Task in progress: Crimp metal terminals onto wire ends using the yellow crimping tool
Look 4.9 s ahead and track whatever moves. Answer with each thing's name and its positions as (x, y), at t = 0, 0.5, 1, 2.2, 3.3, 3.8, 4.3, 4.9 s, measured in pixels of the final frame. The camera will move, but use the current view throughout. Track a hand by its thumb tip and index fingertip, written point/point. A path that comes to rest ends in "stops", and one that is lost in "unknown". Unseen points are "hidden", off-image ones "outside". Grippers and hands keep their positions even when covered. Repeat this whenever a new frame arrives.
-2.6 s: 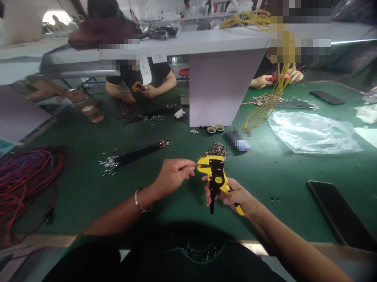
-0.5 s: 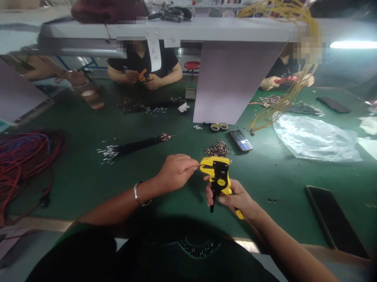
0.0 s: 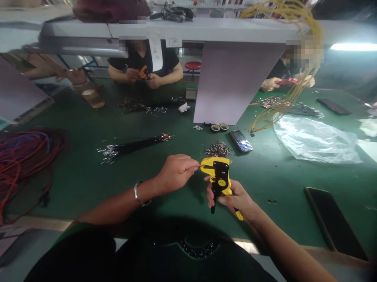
yellow and black crimping tool: (221, 181) (221, 181) (221, 182) (213, 180) (212, 177) (230, 166) (202, 182) (196, 192)
short thin black wire: (201, 165) (201, 165) (201, 166) (198, 163) hidden (197, 160) (189, 149) (196, 156)
right hand: (220, 201)/(208, 181) (219, 201)/(208, 181) (218, 200)/(208, 182) (209, 192)/(206, 183) (209, 190)/(206, 180) (223, 180)/(220, 168) (207, 192)/(203, 183) (203, 180)/(201, 177)

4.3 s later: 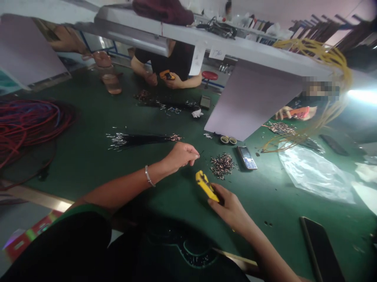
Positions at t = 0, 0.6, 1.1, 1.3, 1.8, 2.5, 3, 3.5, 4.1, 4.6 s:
yellow and black crimping tool: (208, 189) (200, 197) (200, 197) (200, 197) (200, 197) (200, 197) (200, 197) (200, 197) (208, 189) (229, 174)
short thin black wire: (200, 154) (208, 162) (210, 168) (210, 171) (209, 173) (209, 176) (210, 176) (208, 167) (206, 161) (204, 157)
left hand: (197, 156)/(198, 159) (202, 162)/(201, 168) (204, 170)/(201, 176) (205, 171)/(203, 177) (206, 171)/(204, 177) (205, 177)/(204, 185) (208, 179)/(207, 184) (206, 167)/(204, 170) (204, 161)/(202, 164) (202, 156)/(201, 159)
right hand: (210, 200)/(207, 190) (208, 187)/(207, 184) (211, 175)/(211, 172) (212, 175)/(212, 174) (211, 177)/(211, 178) (213, 179)/(209, 181) (212, 179)/(210, 180) (205, 195)/(206, 186) (213, 197)/(212, 190) (239, 194)/(224, 177)

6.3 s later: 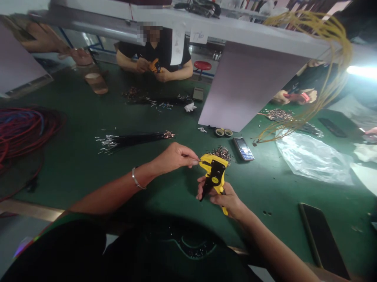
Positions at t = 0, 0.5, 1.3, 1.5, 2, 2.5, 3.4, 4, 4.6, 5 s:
yellow and black crimping tool: (215, 179) (215, 180) (216, 182) (216, 182) (217, 183) (212, 179) (215, 176) (217, 178) (228, 171) (225, 171)
left hand: (198, 163)/(199, 163) (195, 163)/(198, 166) (194, 164)/(198, 167) (193, 164)/(198, 166) (194, 163)/(197, 166) (193, 163)/(193, 167) (193, 163)/(192, 168) (193, 163)/(192, 168) (193, 161)/(193, 163) (199, 168)/(201, 168)
right hand: (211, 202)/(201, 182) (210, 201)/(201, 185) (207, 198)/(206, 194) (207, 199)/(207, 195) (205, 198)/(206, 195) (205, 194)/(206, 191) (210, 195)/(208, 188) (210, 195)/(207, 188) (219, 188)/(217, 179) (216, 190)/(211, 176)

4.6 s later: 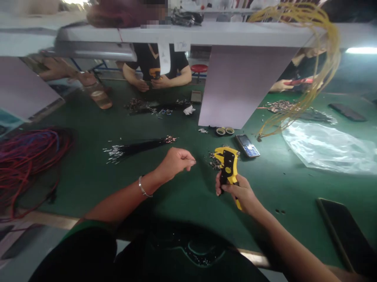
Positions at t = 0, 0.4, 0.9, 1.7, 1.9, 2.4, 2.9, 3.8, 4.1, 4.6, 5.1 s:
yellow and black crimping tool: (229, 169) (224, 169) (234, 167) (231, 170) (227, 172) (218, 175) (219, 177) (222, 175) (223, 171) (227, 173) (231, 175)
short thin black wire: (196, 162) (202, 168) (210, 172) (214, 172) (216, 169) hidden hidden hidden (218, 175) (215, 170) hidden
left hand: (194, 162)/(193, 165) (200, 168)/(201, 168) (205, 177)/(211, 172) (214, 172)/(213, 176) (217, 171)/(217, 175) (209, 182)/(212, 184) (208, 183)/(208, 187) (213, 180)/(213, 187) (217, 177)/(219, 179) (212, 172)/(215, 176) (219, 179)/(219, 184)
right hand: (222, 187)/(219, 178) (219, 190)/(213, 176) (224, 188)/(220, 170) (225, 193)/(217, 174) (222, 191)/(216, 178) (223, 191)/(221, 170) (224, 192)/(222, 173) (221, 188)/(221, 183) (219, 186)/(221, 186) (218, 186)/(221, 183) (219, 189)/(224, 191)

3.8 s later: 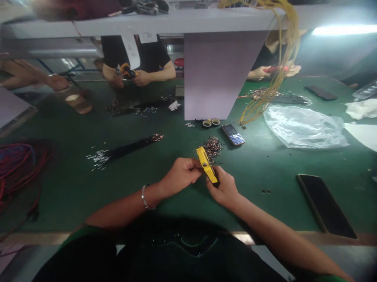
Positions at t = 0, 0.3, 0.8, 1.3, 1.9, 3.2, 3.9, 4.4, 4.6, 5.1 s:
yellow and black crimping tool: (207, 166) (208, 163) (211, 164) (214, 165) (214, 167) (200, 172) (202, 168) (202, 166) (202, 168) (199, 169)
left hand: (198, 173)/(198, 179) (201, 169)/(204, 170) (196, 165)/(200, 168) (203, 170)/(203, 175) (201, 169)/(202, 173) (194, 174)/(191, 175) (198, 174)/(198, 174) (199, 173)/(197, 174) (198, 174)/(197, 174) (199, 176)/(193, 176)
right hand: (208, 179)/(206, 174) (206, 177)/(207, 177) (203, 177)/(207, 174) (204, 180)/(209, 181) (204, 178)/(209, 184) (208, 182)/(206, 179) stops

